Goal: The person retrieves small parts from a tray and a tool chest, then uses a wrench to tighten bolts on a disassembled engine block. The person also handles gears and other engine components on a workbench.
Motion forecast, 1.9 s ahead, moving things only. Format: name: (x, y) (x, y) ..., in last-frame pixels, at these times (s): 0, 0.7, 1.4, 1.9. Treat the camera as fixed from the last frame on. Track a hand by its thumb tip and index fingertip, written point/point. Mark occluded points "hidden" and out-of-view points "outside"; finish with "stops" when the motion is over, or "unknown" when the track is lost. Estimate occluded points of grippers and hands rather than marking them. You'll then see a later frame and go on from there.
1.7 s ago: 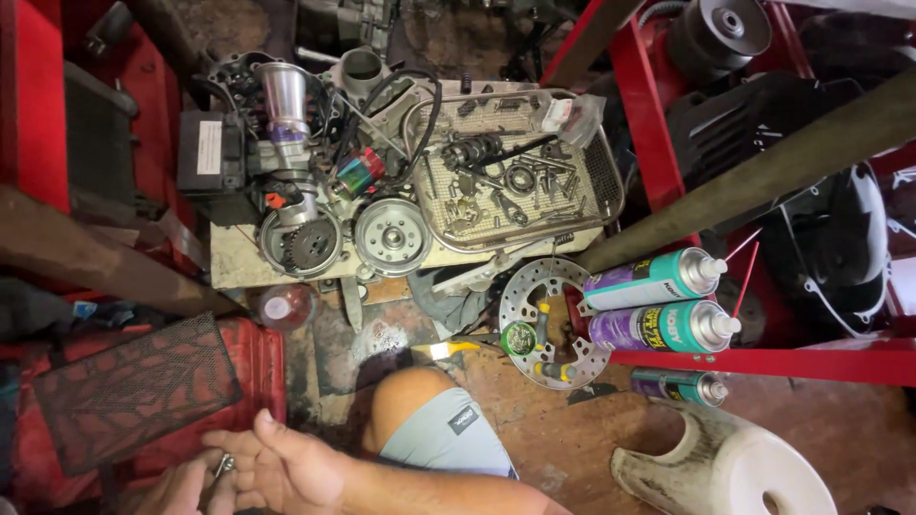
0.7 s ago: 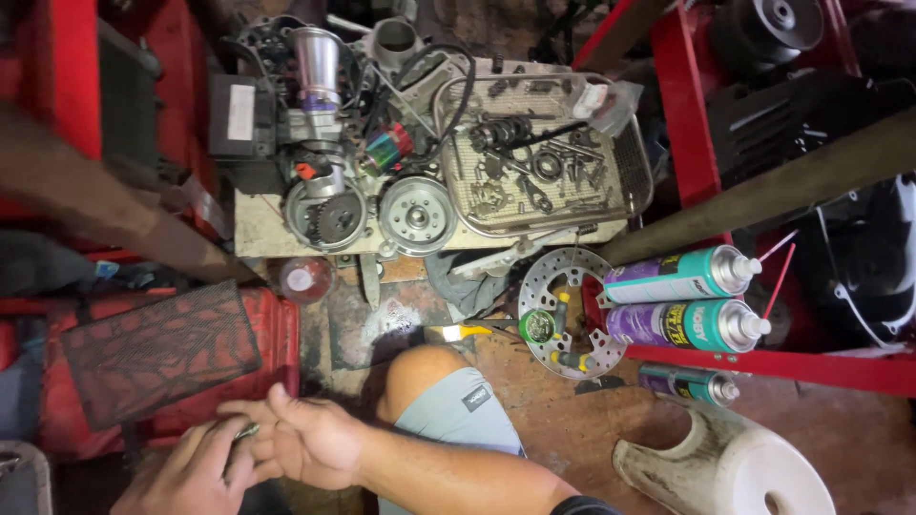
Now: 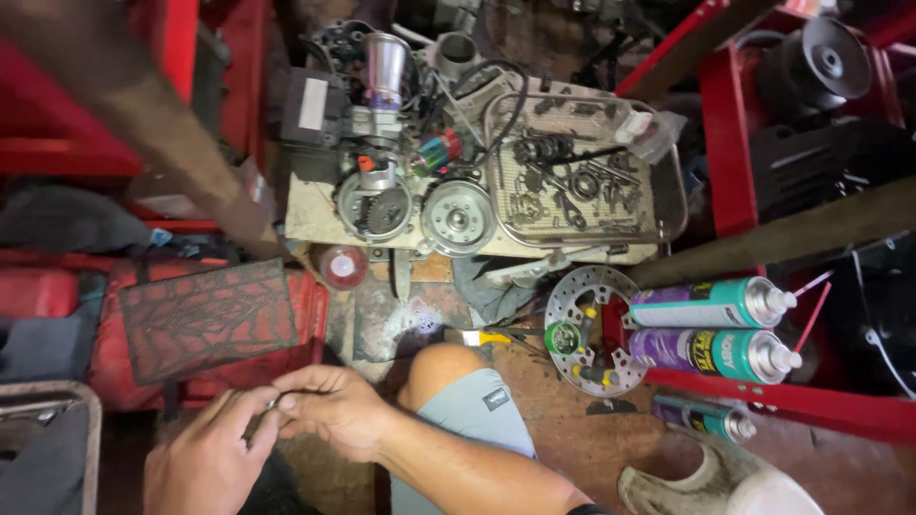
short silver bolts: (272, 403) (284, 407) (205, 482) hidden
left hand: (266, 411)/(268, 391) (263, 430)/(270, 413) outside/(162, 514) outside
right hand: (284, 406)/(275, 387) (304, 408)/(294, 389) (252, 467)/(230, 445) (208, 479)/(192, 465)

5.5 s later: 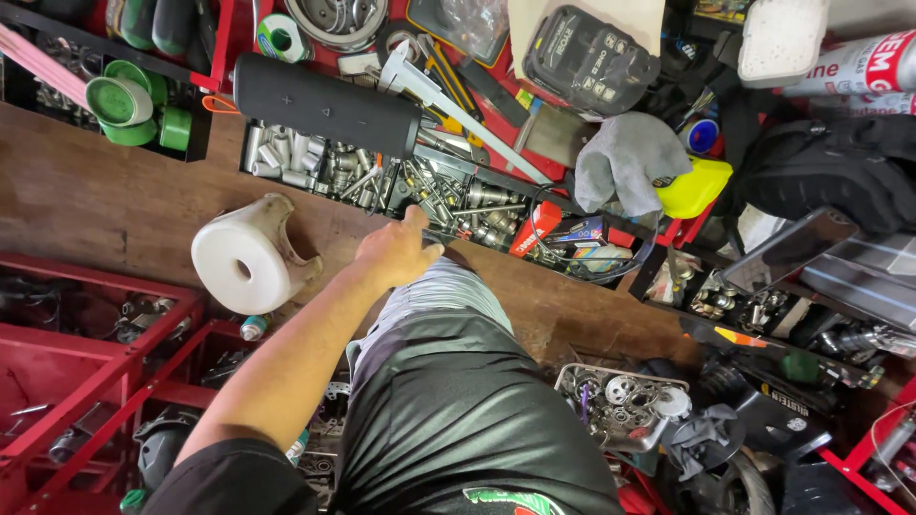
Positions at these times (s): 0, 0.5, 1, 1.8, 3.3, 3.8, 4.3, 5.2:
left hand: (441, 254)/(423, 229) (426, 256)/(401, 214) (434, 235)/(406, 184) (423, 239)/(411, 209) (441, 243)/(436, 203) (456, 305)/(449, 290) (474, 308)/(465, 298) (574, 382)/(554, 383)

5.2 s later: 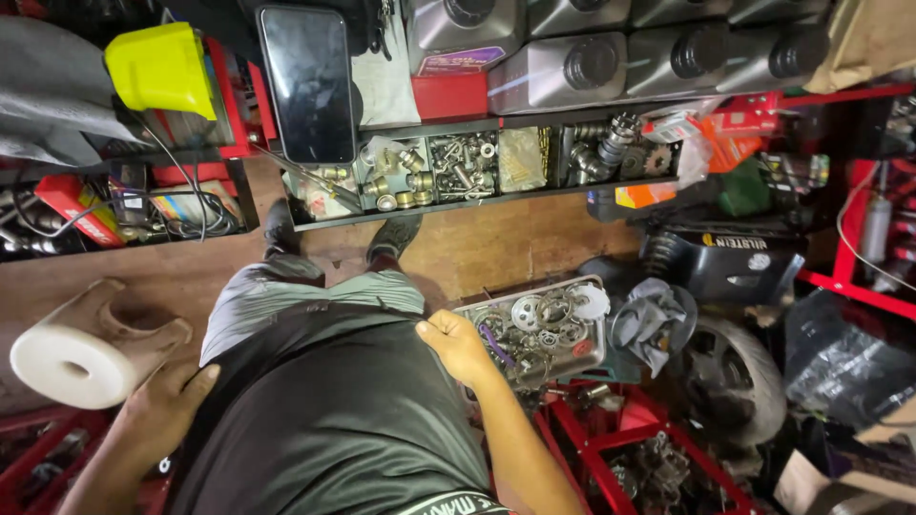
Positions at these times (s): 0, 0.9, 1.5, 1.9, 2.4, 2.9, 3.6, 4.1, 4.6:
short silver bolts: (165, 465) (226, 442) (241, 444) (246, 443) hidden hidden hidden hidden hidden
left hand: (210, 369)/(211, 377) (211, 438)/(216, 405) (228, 442)/(229, 410) (232, 441)/(232, 409) (225, 438)/(227, 406) (214, 445)/(221, 413) (204, 443)/(211, 412) (213, 446)/(215, 414) (235, 414)/(237, 394)
right hand: (420, 326)/(434, 340) (456, 292)/(453, 289) (462, 211)/(487, 182) (444, 201)/(473, 162) (443, 182)/(473, 165) (448, 179)/(476, 167) (418, 217)/(436, 193) (390, 261)/(389, 251) (392, 305)/(422, 319)

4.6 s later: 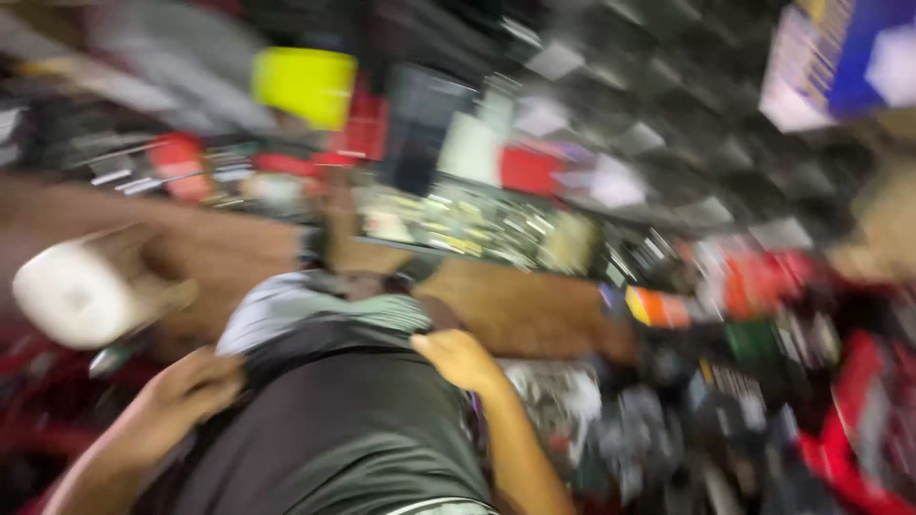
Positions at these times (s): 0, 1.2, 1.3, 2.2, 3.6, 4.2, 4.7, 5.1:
left hand: (232, 390)/(240, 372) outside outside outside outside outside outside outside
right hand: (413, 343)/(432, 365) (24, 262)/(43, 255) outside outside outside outside outside outside

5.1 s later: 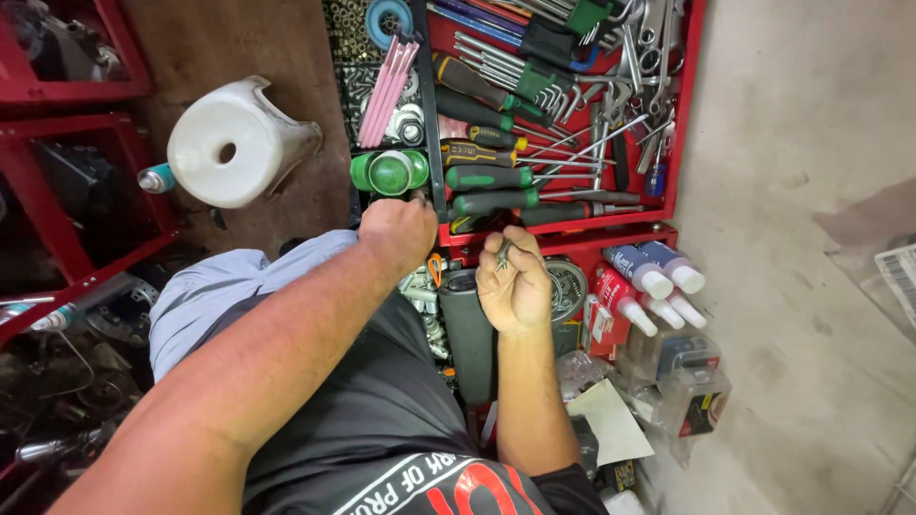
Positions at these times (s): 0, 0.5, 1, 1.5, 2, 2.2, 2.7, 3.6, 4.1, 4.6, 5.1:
small dark steel bolts: (502, 256) (486, 256) (476, 253) (477, 252) (483, 257) (484, 258) (488, 264) (471, 252) (242, 326) outside outside
left hand: (419, 228)/(420, 220) (418, 227)/(420, 217) (420, 228)/(423, 222) (429, 228)/(430, 224) (433, 227)/(439, 223) (437, 228)/(442, 222) (443, 227)/(442, 227) (384, 276)/(412, 237) (172, 400)/(158, 343) outside outside
right hand: (513, 253)/(508, 228) (509, 245)/(482, 223) (499, 242)/(471, 222) (497, 240)/(470, 222) (502, 246)/(479, 228) (503, 247)/(479, 229) (508, 249)/(484, 231) (486, 240)/(462, 225) (228, 296)/(207, 297) outside outside

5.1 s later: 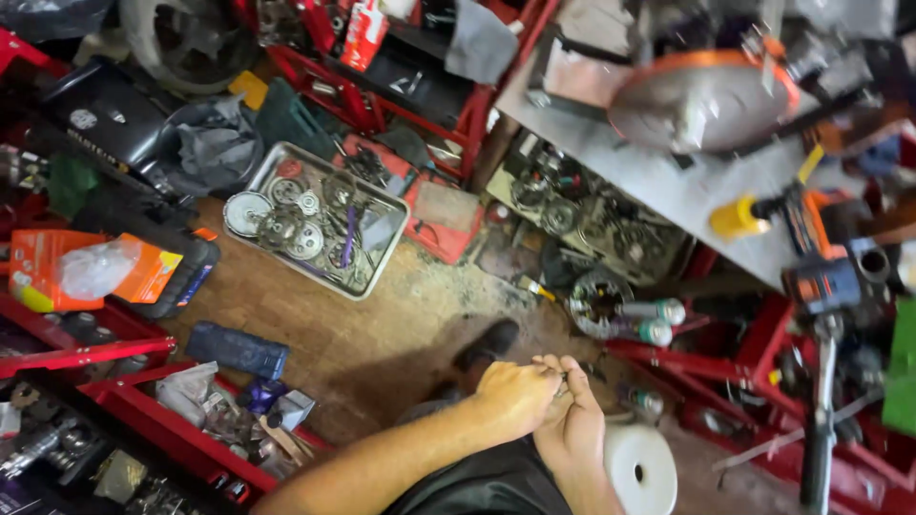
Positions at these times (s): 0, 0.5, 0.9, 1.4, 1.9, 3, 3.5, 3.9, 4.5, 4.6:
small dark steel bolts: (561, 386) (511, 198) (506, 177) (500, 149) (494, 119) outside outside hidden hidden hidden
left hand: (552, 394)/(547, 392) (512, 207)/(498, 218) (388, 186)/(388, 190) (343, 192)/(346, 195) (464, 70)/(472, 62) outside outside outside outside outside
right hand: (571, 370)/(568, 363) (524, 177)/(509, 181) (529, 209)/(528, 207) (506, 248)/(509, 249) (498, 122)/(504, 125) outside outside outside outside outside

